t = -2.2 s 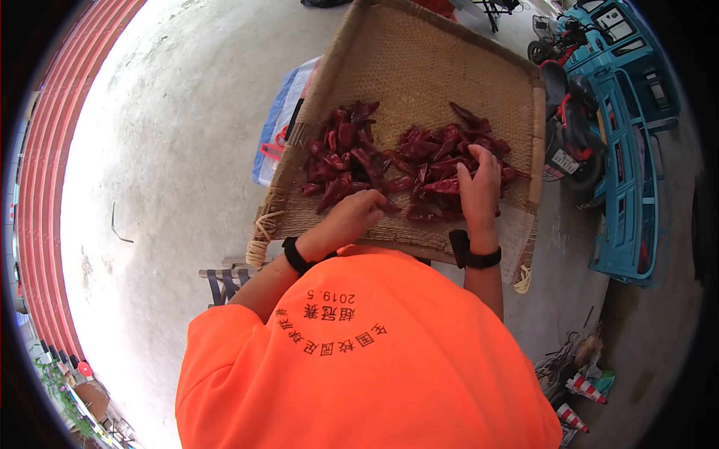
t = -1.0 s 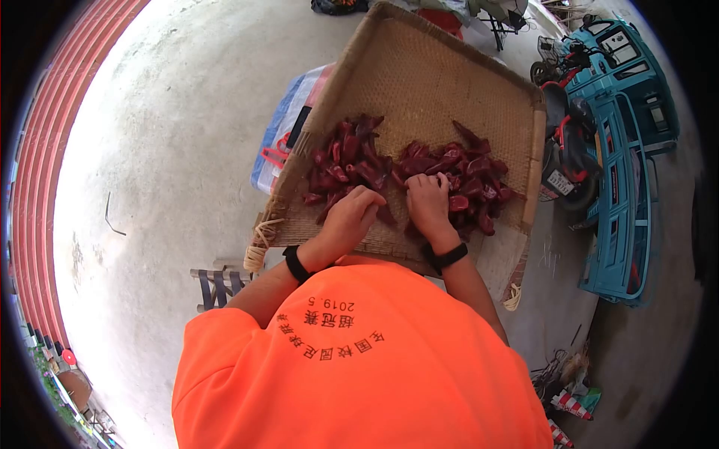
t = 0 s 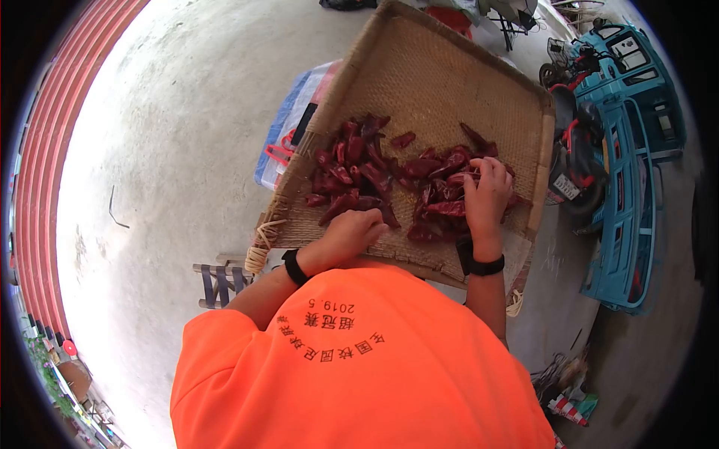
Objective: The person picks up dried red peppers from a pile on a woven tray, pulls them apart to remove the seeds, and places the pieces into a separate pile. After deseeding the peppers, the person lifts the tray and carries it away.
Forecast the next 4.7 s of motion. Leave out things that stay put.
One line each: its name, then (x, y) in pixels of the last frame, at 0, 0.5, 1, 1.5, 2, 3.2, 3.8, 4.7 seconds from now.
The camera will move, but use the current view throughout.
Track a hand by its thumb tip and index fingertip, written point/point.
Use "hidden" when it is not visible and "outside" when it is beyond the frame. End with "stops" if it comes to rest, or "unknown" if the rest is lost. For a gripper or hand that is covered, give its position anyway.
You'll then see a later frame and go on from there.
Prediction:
dried red pepper: (422, 167) (398, 166) (400, 215) hidden hidden hidden hidden hidden
dried red pepper: hidden hidden (375, 125) (375, 125) (368, 115) (388, 184) (443, 167) hidden
left hand: (383, 226)/(376, 229) (373, 226)/(374, 219) (396, 227)/(395, 218) (370, 228)/(370, 215) (352, 236)/(354, 222) (384, 195)/(380, 190) (382, 214)/(376, 216) (393, 218)/(393, 221)
right hand: (470, 172)/(474, 162) (400, 173)/(402, 156) (398, 221)/(396, 206) (460, 158)/(476, 139) (363, 116)/(375, 113) (409, 190)/(406, 177) (430, 171)/(437, 170) (405, 194)/(400, 190)

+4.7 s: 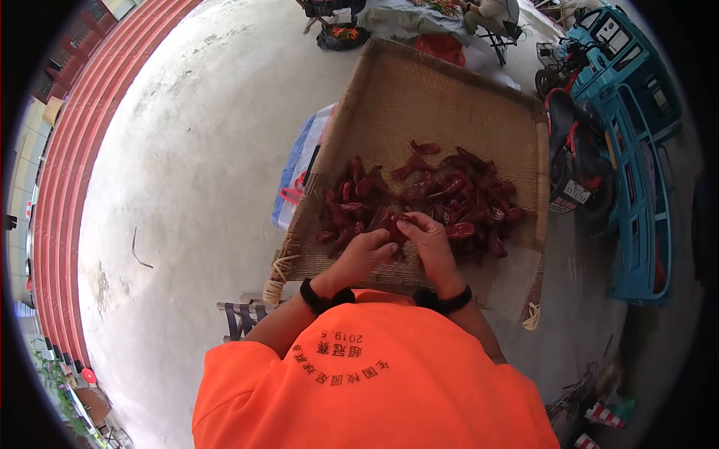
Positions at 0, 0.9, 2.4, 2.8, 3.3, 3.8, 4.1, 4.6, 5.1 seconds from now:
dried red pepper: hidden hidden (384, 175) (384, 224) (389, 246) hidden hidden hidden hidden
dried red pepper: hidden hidden hidden hidden hidden (391, 243) (389, 235) (387, 241) (412, 235)
left hand: (395, 245)/(396, 248) (373, 234)/(375, 230) (380, 253)/(379, 253) (379, 231)/(379, 206) (390, 253)/(386, 254) (377, 248)/(374, 251) (370, 245)/(369, 234) (389, 251)/(389, 232) (389, 252)/(386, 251)
right hand: (402, 222)/(398, 218) (384, 190)/(390, 180) (384, 180)/(392, 171) (392, 220)/(390, 217) (394, 251)/(395, 243) (463, 202)/(473, 192) (395, 243)/(402, 228) (392, 247)/(391, 233) (419, 234)/(424, 230)

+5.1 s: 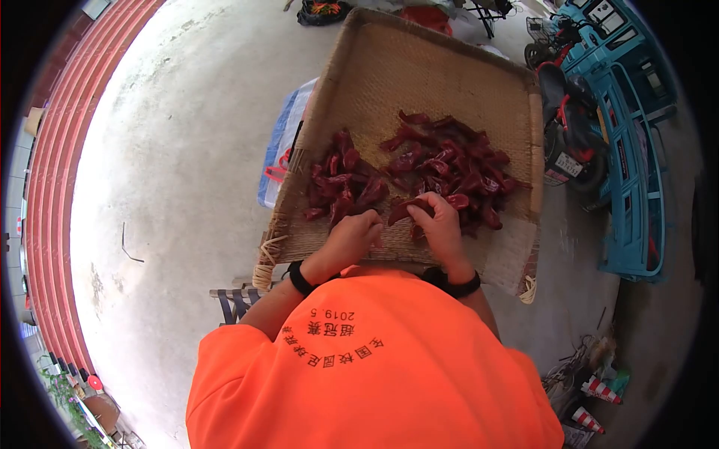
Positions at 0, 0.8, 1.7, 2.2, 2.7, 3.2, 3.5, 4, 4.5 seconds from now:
dried red pepper: hidden (368, 187) (379, 209) hidden hidden hidden hidden hidden hidden
dried red pepper: hidden hidden hidden (359, 191) (354, 189) (392, 184) hidden hidden hidden
left hand: (381, 227)/(378, 227) (351, 216)/(341, 194) (372, 224)/(365, 221) (351, 223)/(351, 210) (354, 210)/(343, 189) (364, 216)/(361, 210) (352, 215)/(356, 192) (356, 205)/(355, 193) (362, 207)/(358, 196)
right hand: (412, 208)/(416, 203) (390, 190)/(382, 180) (396, 206)/(397, 197) (376, 207)/(381, 180) (353, 198)/(352, 191) (395, 180)/(399, 178) (474, 168)/(486, 162) (366, 207)/(364, 193) (374, 203)/(373, 204)

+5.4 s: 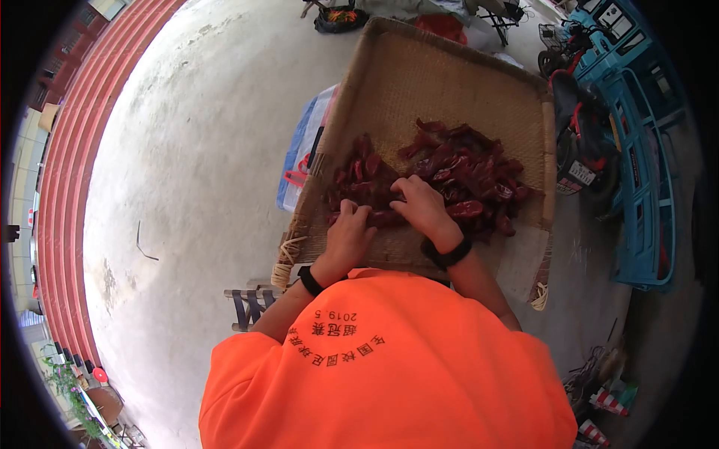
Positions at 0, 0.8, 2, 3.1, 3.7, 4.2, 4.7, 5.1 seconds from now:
dried red pepper: hidden hidden hidden hidden (398, 207) (421, 184) hidden hidden
dried red pepper: hidden hidden hidden hidden hidden hidden (379, 162) (382, 190)
left hand: (371, 229)/(368, 210) (359, 218)/(359, 207) (375, 225)/(371, 205) (386, 235)/(383, 235) (390, 221)/(394, 198) (391, 231)/(387, 228) (383, 248)/(384, 243) (373, 202)/(371, 191)
right hand: (397, 205)/(397, 189) (395, 227)/(400, 214) (393, 208)/(393, 187) (465, 167)/(475, 159) (410, 214)/(406, 205) (441, 185)/(440, 174) (384, 168)/(382, 152) (386, 195)/(387, 185)

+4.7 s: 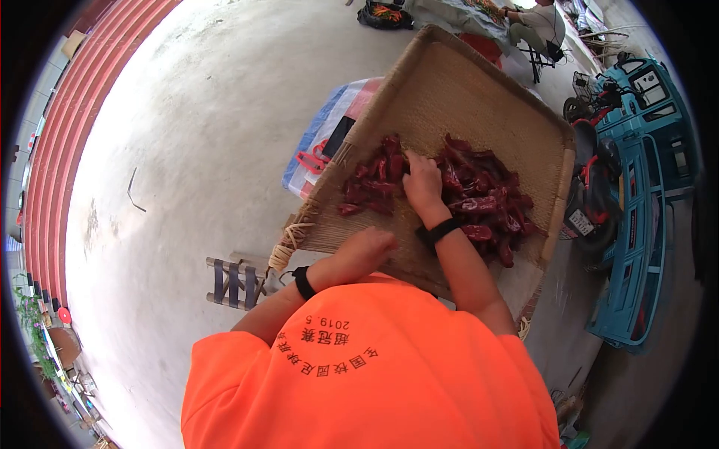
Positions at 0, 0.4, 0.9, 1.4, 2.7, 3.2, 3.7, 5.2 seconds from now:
dried red pepper: (402, 166) (406, 195) (410, 214) hidden hidden hidden hidden hidden
dried red pepper: hidden hidden hidden hidden hidden hidden (399, 182) (478, 164)
left hand: (390, 252)/(392, 247) (395, 205)/(394, 194) (410, 223)/(407, 223) (396, 248)/(395, 244) (405, 237)/(400, 238) (397, 253)/(399, 248) (399, 233)/(400, 227) (399, 233)/(402, 223)
right hand: (405, 173)/(408, 157) (408, 202)/(410, 192) (418, 210)/(419, 203) (399, 149)/(412, 132) (484, 177)/(496, 162) (408, 182)/(408, 164) (403, 191)/(406, 176) (474, 166)/(477, 158)

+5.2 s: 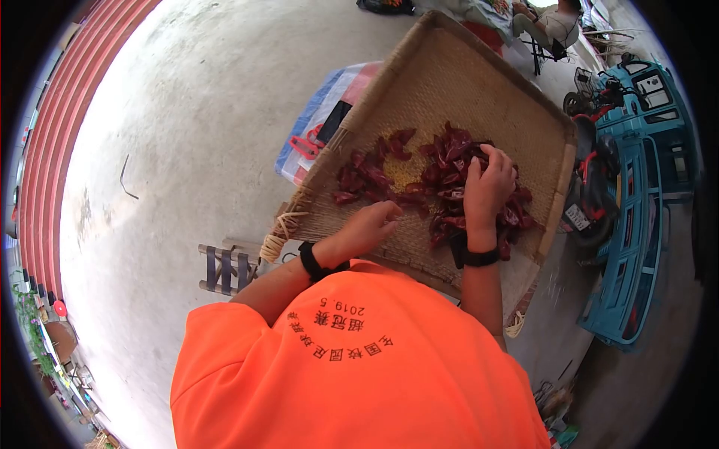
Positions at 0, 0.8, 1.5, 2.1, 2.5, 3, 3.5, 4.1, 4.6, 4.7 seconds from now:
pile of dried red peppers: (463, 185) (463, 185) (463, 185) (463, 185) (463, 185) (463, 185) (463, 185) (477, 193) (459, 176) (448, 170)
dried red pepper: hidden (394, 190) (420, 188) hidden hidden hidden hidden hidden hidden hidden
dried red pepper: hidden hidden hidden (390, 150) (432, 149) hidden hidden hidden hidden hidden
dried red pepper: hidden hidden hidden hidden hidden (387, 167) (392, 204) hidden hidden hidden
left hand: (395, 224)/(398, 212) (388, 190)/(390, 189) (391, 229)/(392, 219) (390, 237)/(390, 230) (388, 238)/(390, 230) (389, 221)/(385, 211) (393, 221)/(387, 215) (357, 213)/(359, 185) (386, 228)/(396, 185) (385, 226)/(392, 180)
right hand: (475, 157)/(479, 149) (388, 202)/(393, 181) (434, 189)/(439, 185) (381, 153)/(391, 147) (433, 151)/(440, 142) (387, 179)/(393, 156) (400, 209)/(397, 198) (527, 205)/(535, 201) (476, 185)/(481, 180) (455, 178)/(463, 172)

